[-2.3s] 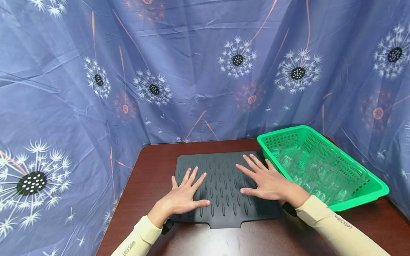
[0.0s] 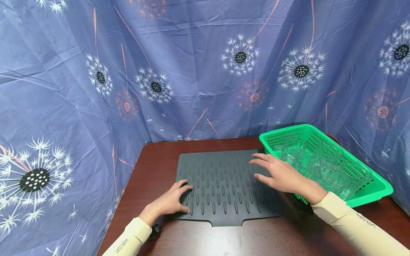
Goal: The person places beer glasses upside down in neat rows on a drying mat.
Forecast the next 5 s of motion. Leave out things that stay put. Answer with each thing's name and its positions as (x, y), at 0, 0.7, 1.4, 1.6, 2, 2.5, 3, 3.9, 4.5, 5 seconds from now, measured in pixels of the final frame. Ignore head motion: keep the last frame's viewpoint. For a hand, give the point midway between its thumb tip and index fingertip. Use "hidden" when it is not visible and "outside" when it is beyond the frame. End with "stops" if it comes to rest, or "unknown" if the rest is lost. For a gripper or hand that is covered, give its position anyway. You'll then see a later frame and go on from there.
clear beer glass with handle: (292, 153) (292, 153) (292, 153) (292, 153) (292, 153) (292, 153) (292, 153) (292, 153) (293, 147) (292, 142)
right hand: (256, 170) (269, 148) (285, 132) (287, 130) (289, 131) (290, 138) (290, 144) (291, 145) (295, 137) (295, 130)

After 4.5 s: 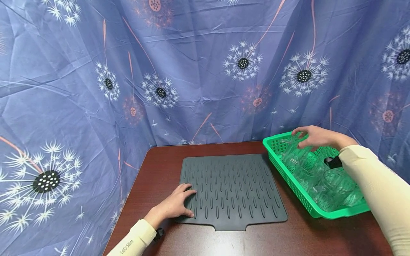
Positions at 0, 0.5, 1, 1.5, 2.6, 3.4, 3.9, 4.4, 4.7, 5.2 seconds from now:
clear beer glass with handle: (295, 151) (294, 146) (289, 139) (278, 140) (249, 150) (240, 155) (236, 160) (232, 163) (230, 165) (225, 168)
right hand: (298, 141) (298, 134) (293, 129) (282, 131) (260, 140) (254, 145) (252, 150) (248, 155) (245, 158) (240, 160)

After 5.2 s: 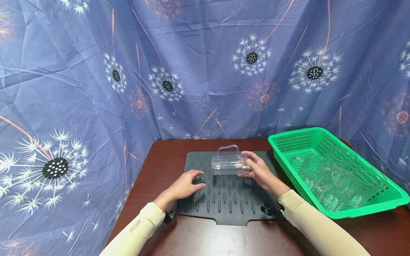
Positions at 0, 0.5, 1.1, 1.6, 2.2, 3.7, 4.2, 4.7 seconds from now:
clear beer glass with handle: (230, 164) (226, 165) (224, 166) (220, 166) (217, 164) (200, 153) (197, 151) (196, 151)
left hand: (208, 180) (213, 165) (216, 161) (212, 160) (209, 157) (195, 145) stops
right hand: (245, 157) (242, 159) (240, 160) (237, 160) (234, 159) (250, 156) (262, 153) (277, 150)

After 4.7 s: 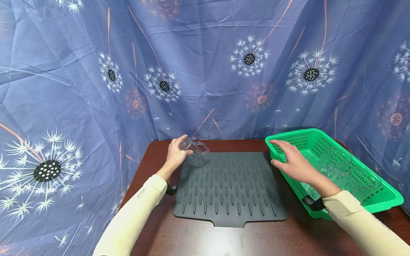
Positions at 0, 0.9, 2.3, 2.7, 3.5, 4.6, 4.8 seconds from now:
left hand: (193, 143) (196, 142) (200, 142) (197, 142) (195, 157) (202, 190) (202, 191)
right hand: (274, 151) (293, 160) (302, 169) (302, 169) stops

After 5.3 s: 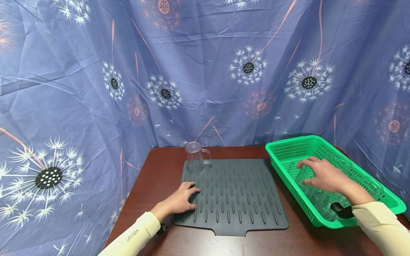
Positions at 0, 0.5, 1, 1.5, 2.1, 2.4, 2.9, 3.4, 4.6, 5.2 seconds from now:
clear beer glass with handle: (306, 178) (305, 173) (304, 169) (302, 162) (294, 156) (288, 154) (279, 156) (271, 159) (251, 168) (243, 173)
right hand: (304, 177) (303, 169) (304, 163) (305, 155) (301, 146) (296, 145) (290, 145) (284, 148) (265, 158) (256, 162)

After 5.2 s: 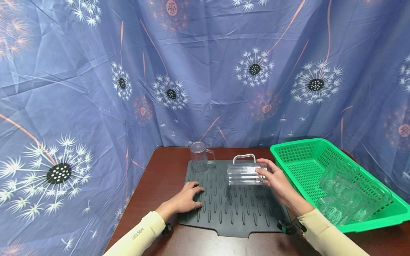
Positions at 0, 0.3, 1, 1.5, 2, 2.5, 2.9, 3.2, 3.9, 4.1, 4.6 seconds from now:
clear beer glass with handle: (247, 174) (244, 177) (238, 181) (233, 183) (231, 184) (230, 184) (229, 182) (228, 180) (228, 174) (229, 171) (229, 168)
left hand: (206, 198) (208, 197) (210, 190) (222, 181) (225, 181) (225, 180) (225, 177) (224, 174) (225, 168) (226, 166) (230, 162)
right hand: (260, 164) (257, 167) (251, 170) (247, 172) (245, 175) (244, 176) (243, 176) (243, 175) (249, 176) (253, 177) (263, 179)

